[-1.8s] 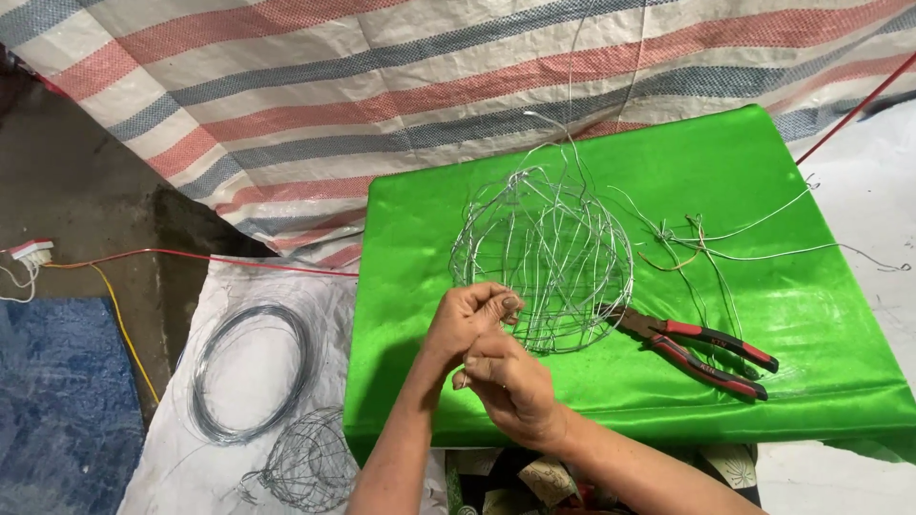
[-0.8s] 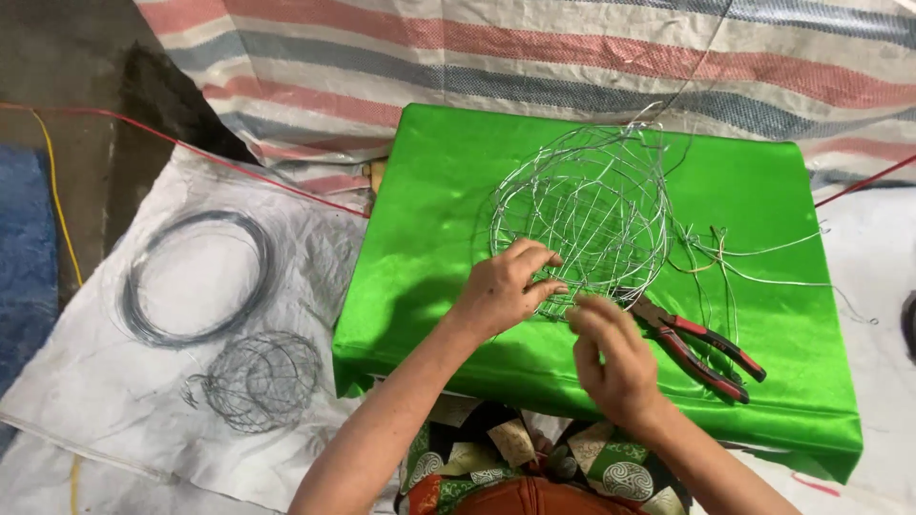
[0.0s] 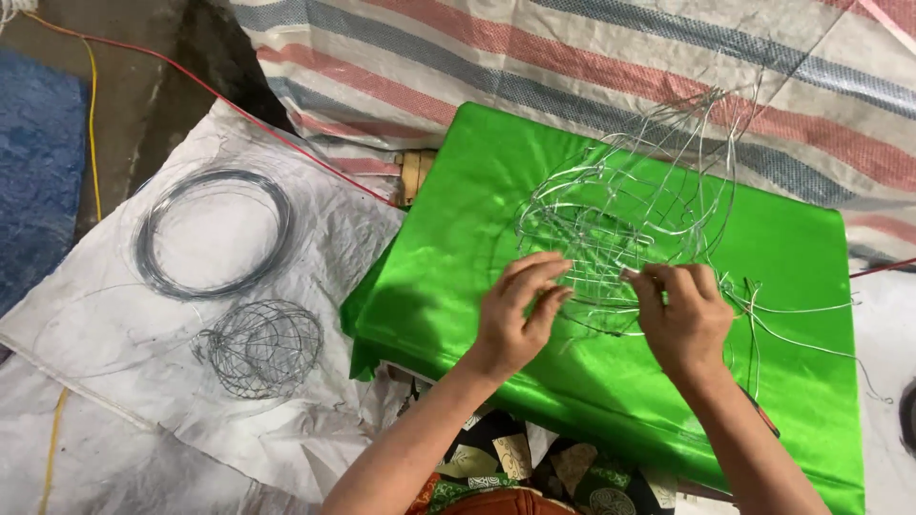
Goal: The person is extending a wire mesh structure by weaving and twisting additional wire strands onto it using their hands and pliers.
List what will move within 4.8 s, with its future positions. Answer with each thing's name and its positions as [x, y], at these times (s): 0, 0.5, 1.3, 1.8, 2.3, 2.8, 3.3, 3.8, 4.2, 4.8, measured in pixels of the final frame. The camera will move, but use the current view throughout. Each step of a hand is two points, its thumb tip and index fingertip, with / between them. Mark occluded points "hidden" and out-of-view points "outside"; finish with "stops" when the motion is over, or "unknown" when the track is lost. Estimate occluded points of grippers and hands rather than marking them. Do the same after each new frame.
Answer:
large conical silver wire cage: [627, 215] [629, 213] [678, 219] [663, 209] [654, 208] [648, 213] [636, 210] [646, 213] [651, 209] [667, 209]
left hand: [566, 289]/[566, 265] [569, 300]/[556, 292] [579, 274]/[564, 240] [578, 280]/[571, 241] [595, 304]/[576, 256] [597, 336]/[591, 323] [588, 330]/[591, 329] [585, 310]/[606, 288] [604, 284]/[619, 270] [612, 284]/[631, 271]
right hand: [636, 269]/[649, 269] [652, 243]/[660, 254] [624, 302]/[617, 275] [629, 284]/[634, 276] [625, 285]/[623, 265] [606, 317]/[606, 293] [606, 303]/[619, 270] [610, 300]/[620, 287] [596, 324]/[607, 310] [621, 308]/[613, 312]

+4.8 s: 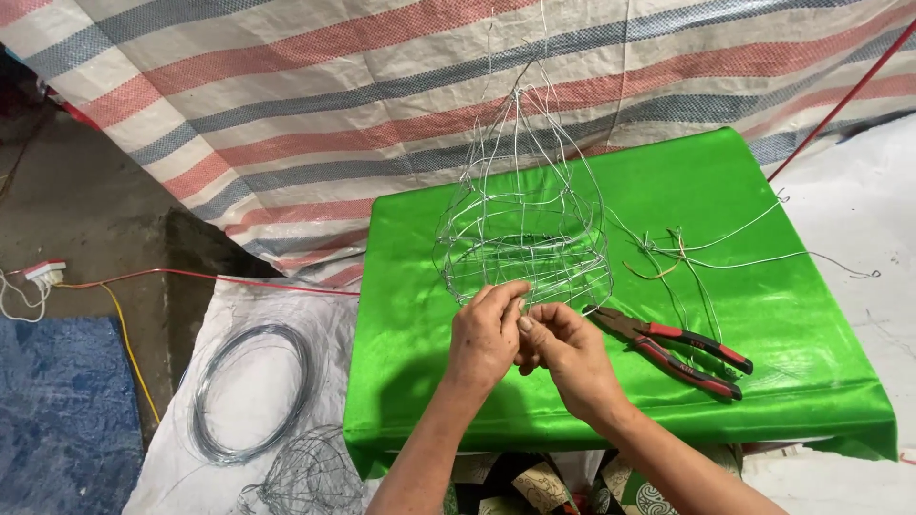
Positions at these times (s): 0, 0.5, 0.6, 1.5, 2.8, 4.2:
large conical silver wire cage: [522, 223] [522, 219] [521, 218] [514, 225] [509, 237] [504, 240]
left hand: [514, 302]/[525, 284] [518, 302]/[526, 292] [514, 300]/[525, 291] [525, 299]/[519, 296] [513, 332]/[523, 341] [517, 337]/[526, 347]
right hand: [522, 322]/[521, 328] [533, 327]/[524, 314] [532, 323]/[523, 313] [535, 324]/[536, 327] [511, 350]/[511, 341] [533, 332]/[538, 329]

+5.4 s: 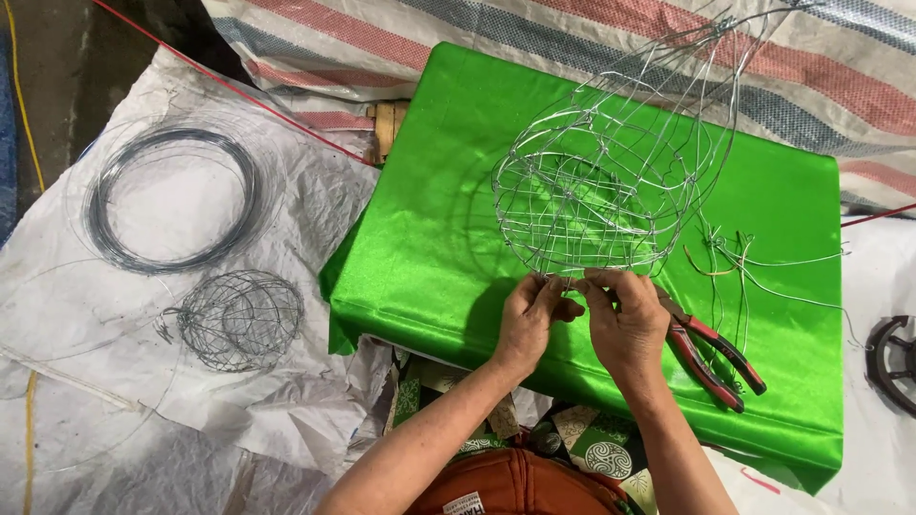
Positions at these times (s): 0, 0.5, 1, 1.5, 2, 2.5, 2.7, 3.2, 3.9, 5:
large conical silver wire cage: [607, 172] [614, 175] [608, 171] [624, 163] [616, 169] [610, 179] [601, 177] [620, 175] [623, 171] [621, 152]
left hand: [558, 277]/[566, 289] [561, 283]/[564, 285] [568, 281]/[571, 283] [585, 295]/[582, 288] [574, 289]/[567, 297] [554, 282]/[554, 307] [544, 285]/[545, 304] [558, 274]/[548, 291] [561, 276]/[554, 293] [564, 256]/[571, 264]
right hand: [587, 276]/[594, 280] [587, 280]/[593, 283] [589, 277]/[595, 281] [599, 271]/[602, 275] [589, 276]/[596, 281] [571, 287]/[576, 291] [566, 287]/[566, 287] [572, 304]/[585, 276] [563, 295]/[579, 279] [573, 278]/[594, 255]

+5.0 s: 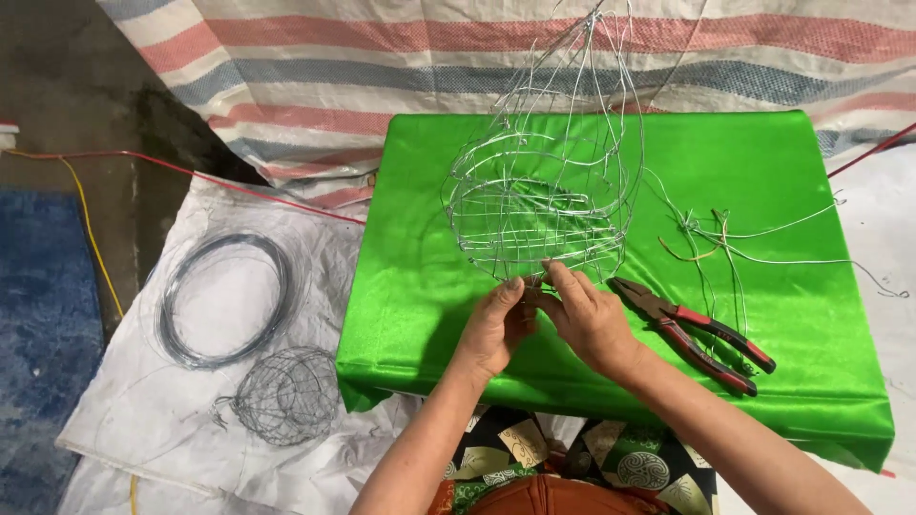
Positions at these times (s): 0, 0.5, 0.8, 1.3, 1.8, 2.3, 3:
large conical silver wire cage: [547, 172] [552, 147] [558, 148] [555, 155] [555, 154] [552, 155] [537, 162]
left hand: [521, 277]/[538, 281] [509, 254]/[505, 250] [528, 256]/[512, 246] [529, 261]/[502, 253] [527, 267]/[524, 268] [534, 262]/[547, 237] [526, 270]/[538, 261]
right hand: [538, 295]/[547, 269] [543, 268]/[555, 228] [542, 267]/[555, 227] [542, 271]/[558, 230] [543, 275]/[562, 233] [541, 279]/[557, 233] [620, 302]/[639, 266]

